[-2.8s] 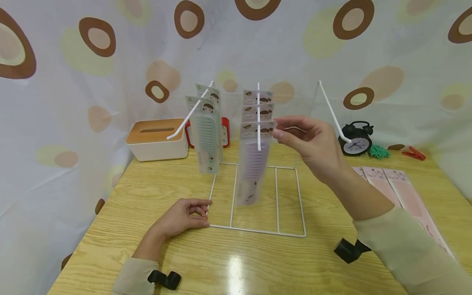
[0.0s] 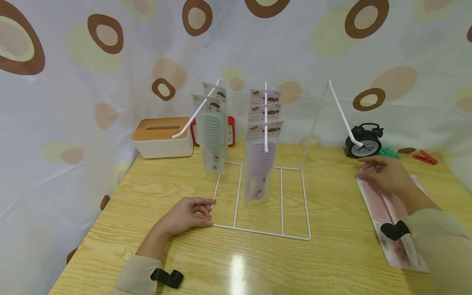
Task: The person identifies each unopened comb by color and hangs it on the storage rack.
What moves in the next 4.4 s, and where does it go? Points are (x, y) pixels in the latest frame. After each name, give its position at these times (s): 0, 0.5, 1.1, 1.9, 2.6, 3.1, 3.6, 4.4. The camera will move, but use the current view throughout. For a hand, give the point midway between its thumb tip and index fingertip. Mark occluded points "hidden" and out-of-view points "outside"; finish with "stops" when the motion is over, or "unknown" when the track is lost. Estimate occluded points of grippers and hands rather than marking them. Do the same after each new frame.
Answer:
packaged pink comb: (380, 211) (378, 212) (372, 211) (351, 203) (342, 191) (320, 165) (316, 142) (319, 133)
right hand: (359, 166) (362, 156) (374, 154) (373, 161) (361, 140) (348, 125) (339, 102) (346, 101)

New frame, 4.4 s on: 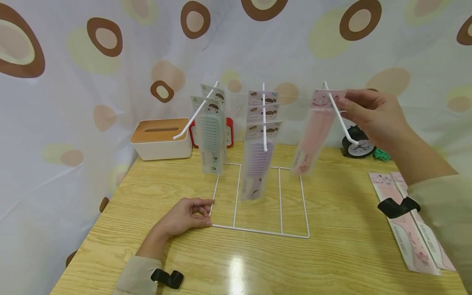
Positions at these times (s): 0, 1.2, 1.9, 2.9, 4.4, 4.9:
packaged pink comb: (400, 219) (400, 219) (397, 219) (400, 221) (336, 190) (321, 160)
right hand: (341, 102) (376, 169) (371, 177) (399, 157) (365, 133) (352, 125)

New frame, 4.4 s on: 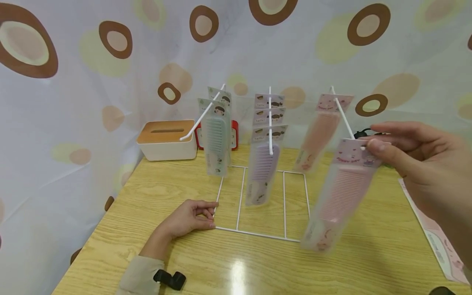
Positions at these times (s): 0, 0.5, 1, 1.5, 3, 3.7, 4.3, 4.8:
packaged pink comb: (341, 195) (327, 164) (329, 153) (324, 149) stops
packaged pink comb: (433, 230) (433, 230) (433, 230) (433, 230) (431, 225) (421, 234) (420, 231) (409, 219)
right hand: (372, 138) (359, 129) (358, 115) (367, 122) (403, 180) (403, 178) (420, 170) unknown

